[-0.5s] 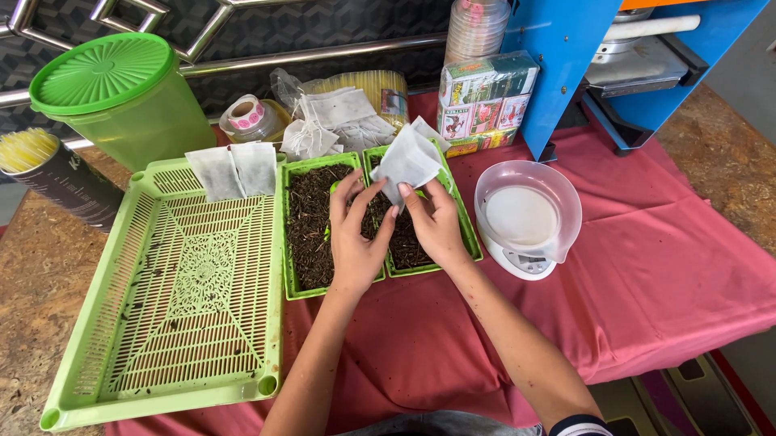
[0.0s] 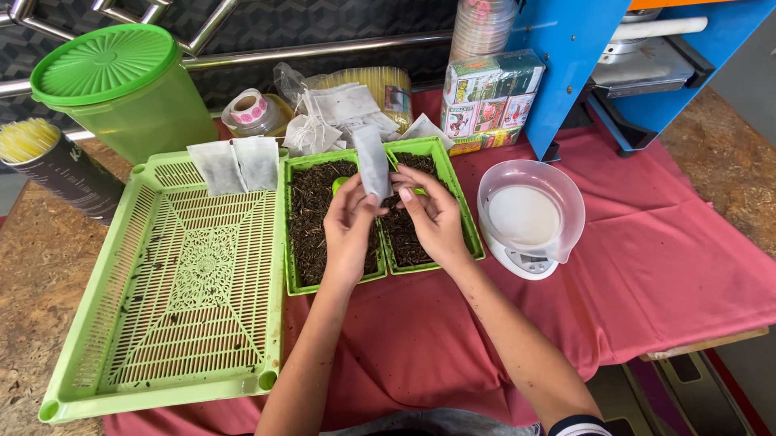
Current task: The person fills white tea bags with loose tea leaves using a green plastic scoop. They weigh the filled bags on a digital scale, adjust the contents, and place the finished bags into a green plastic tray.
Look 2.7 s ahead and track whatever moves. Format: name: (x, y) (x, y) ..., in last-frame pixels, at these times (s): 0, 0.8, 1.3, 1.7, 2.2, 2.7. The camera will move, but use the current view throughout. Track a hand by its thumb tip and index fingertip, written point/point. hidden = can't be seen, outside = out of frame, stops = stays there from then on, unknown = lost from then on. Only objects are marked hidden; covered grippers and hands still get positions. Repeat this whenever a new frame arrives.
filled white tea bag: (372, 162) (384, 175) (326, 187) (173, 166) (166, 172) (164, 179)
left hand: (374, 198)/(365, 172) (376, 192)/(384, 182) (312, 204)/(306, 193) (159, 176)/(154, 169) (160, 184)/(160, 184) (165, 181)/(131, 175)
right hand: (404, 190)/(399, 166) (398, 188)/(399, 181) (353, 169)/(359, 180) (188, 160)/(193, 158) (170, 155)/(181, 159) (258, 117)/(258, 115)

